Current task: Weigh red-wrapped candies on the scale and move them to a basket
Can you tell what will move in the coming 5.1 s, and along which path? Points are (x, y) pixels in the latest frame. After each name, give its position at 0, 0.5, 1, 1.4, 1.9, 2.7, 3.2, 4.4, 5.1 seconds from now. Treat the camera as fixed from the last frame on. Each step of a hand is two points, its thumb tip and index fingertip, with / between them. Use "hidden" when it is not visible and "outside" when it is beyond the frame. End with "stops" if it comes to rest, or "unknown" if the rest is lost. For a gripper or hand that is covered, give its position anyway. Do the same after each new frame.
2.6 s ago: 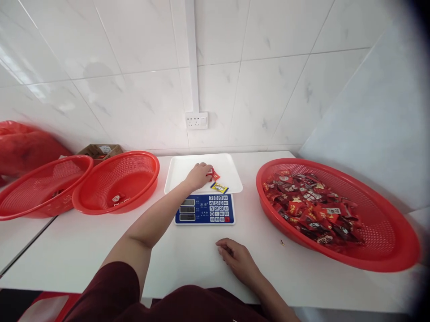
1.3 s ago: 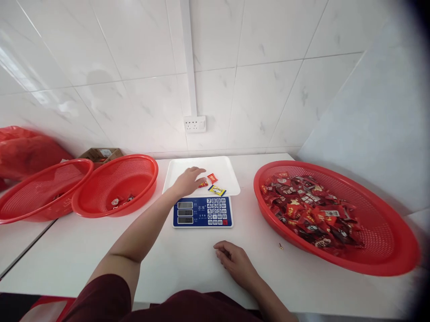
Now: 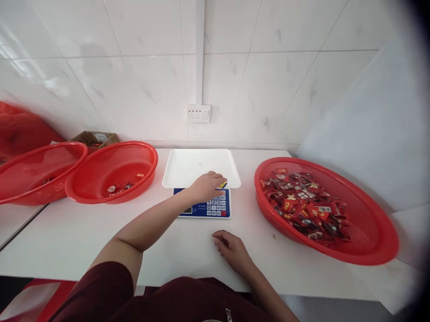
yellow candy packet: (222, 184) (170, 177) (129, 172) stops
right hand: (216, 240)/(212, 238) (221, 239)/(215, 238) (300, 229)/(282, 208) (294, 214)/(287, 204) unknown

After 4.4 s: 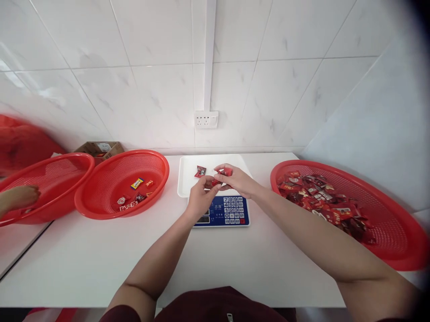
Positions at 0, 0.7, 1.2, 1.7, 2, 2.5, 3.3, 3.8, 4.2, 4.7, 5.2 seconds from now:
dark red candy packet: hidden hidden hidden hidden hidden hidden (243, 172) (213, 184) stops
dark red candy packet: hidden hidden hidden hidden hidden hidden (250, 171) (230, 163) (233, 161) (313, 166) hidden
left hand: (219, 185)/(216, 180) (209, 197)/(213, 193) (225, 239)/(231, 239) (239, 263)/(246, 267) (237, 258)/(242, 260) (236, 256)/(241, 257) (235, 260)/(243, 259) (235, 262)/(243, 261) (234, 262)/(242, 261) (235, 257)/(242, 259) (236, 254)/(241, 255)
right hand: (214, 174)/(216, 171) (226, 180)/(226, 165) (274, 176)/(269, 168) (313, 216)/(302, 207) (306, 202)/(301, 187) (288, 203)/(287, 199) (246, 157)/(248, 164) (229, 160)/(230, 158) (233, 157)/(235, 159) (309, 167)/(311, 166) (304, 215)/(295, 201)

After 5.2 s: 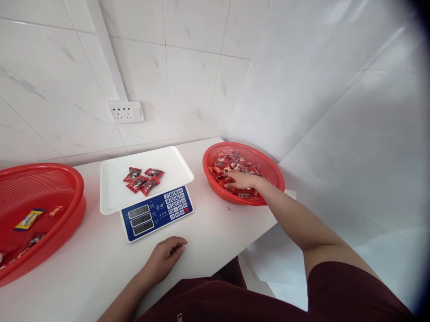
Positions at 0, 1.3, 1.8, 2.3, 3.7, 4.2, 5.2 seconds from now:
bright red candy: hidden hidden hidden (206, 143) (157, 168) stops
bright red candy: hidden hidden hidden (208, 155) (180, 162) (178, 173) (173, 175)
red candy with gold lettering: hidden hidden hidden (199, 151) (171, 160) (172, 163) (174, 163)
right hand: (229, 189)/(223, 179) (207, 170)/(209, 171) (206, 171)/(209, 172) (198, 150)/(200, 152) (170, 158)/(166, 151) (162, 168)/(160, 155) (165, 169)/(164, 155)

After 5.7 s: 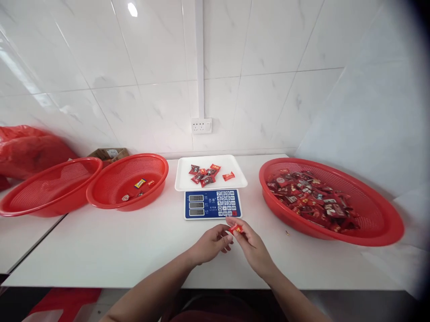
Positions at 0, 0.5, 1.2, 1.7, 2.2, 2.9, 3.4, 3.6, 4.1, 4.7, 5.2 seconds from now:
red candy with gold lettering: (236, 229) (234, 246) (231, 249) (230, 248) (228, 238) (256, 202) hidden hidden hidden hidden hidden
left hand: (235, 238)/(235, 234) (231, 245)/(228, 250) (229, 245)/(225, 252) (228, 241)/(223, 249) (228, 228)/(221, 240) (218, 214)/(219, 224) (212, 203)/(212, 208) (200, 183)/(200, 182) (196, 176)/(197, 172) (197, 176)/(198, 174) (197, 179)/(195, 173)
right hand: (234, 228)/(227, 218) (237, 245)/(231, 226) (234, 253)/(230, 239) (233, 251)/(231, 244) (229, 233)/(232, 243) (262, 200)/(254, 209) (222, 213)/(221, 215) (214, 234)/(213, 236) (214, 253)/(205, 247) (214, 250)/(204, 243) (213, 247)/(204, 242)

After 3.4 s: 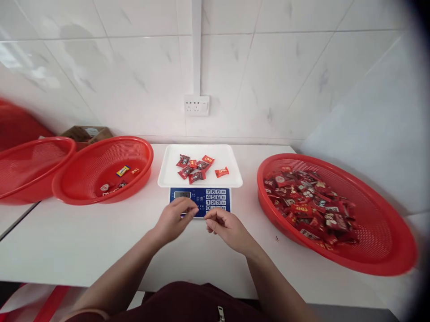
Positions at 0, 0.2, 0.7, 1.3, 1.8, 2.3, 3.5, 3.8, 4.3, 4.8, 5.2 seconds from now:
dark red candy packet: (183, 161) (183, 161) (182, 160) (175, 158) (172, 157) hidden (176, 163) stops
dark red candy packet: (186, 171) (186, 171) (186, 169) (181, 167) (178, 170) (178, 170) (174, 173) hidden hidden hidden hidden
bright red candy: (208, 159) (208, 159) (208, 159) (208, 159) (208, 159) (208, 159) (208, 159) (208, 159) (208, 159) (214, 163) (222, 165)
bright red candy: (193, 164) (193, 164) (193, 164) (193, 164) (193, 164) (193, 164) (193, 164) (193, 164) (194, 162) (204, 162) (212, 162)
left hand: (196, 208)/(196, 213) (185, 182)/(186, 180) (183, 169)/(185, 164) (184, 171)/(186, 166) (184, 175)/(183, 165) (185, 173)/(185, 165) (205, 180)/(210, 175) (198, 180)/(203, 176) (202, 169)/(200, 159) (222, 166)/(219, 158) (210, 165)/(213, 161)
right hand: (206, 222)/(205, 223) (195, 243)/(194, 243) (194, 261)/(185, 253) (194, 257)/(184, 248) (194, 253)/(185, 246) stops

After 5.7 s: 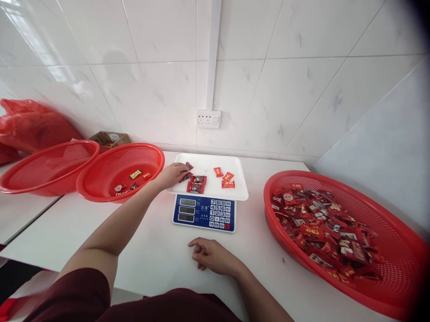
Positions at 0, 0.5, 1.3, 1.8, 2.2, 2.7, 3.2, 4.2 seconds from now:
dark red candy packet: (188, 166) (187, 161) (187, 161) (195, 160) (203, 163) (202, 163) (202, 163) (193, 162)
dark red candy packet: (199, 179) (202, 179) (189, 173) (191, 172) (192, 171) (194, 170) (191, 172) (183, 176)
dark red candy packet: (196, 188) (199, 188) (187, 180) (192, 183) (195, 185) (190, 177) (186, 178) (178, 182)
left hand: (187, 171)/(190, 172) (200, 188)/(204, 181) (185, 180)/(186, 172) (202, 169)/(197, 159) (206, 177)/(205, 165) (191, 180)/(195, 174) (197, 170)/(195, 165) (182, 162)/(184, 156)

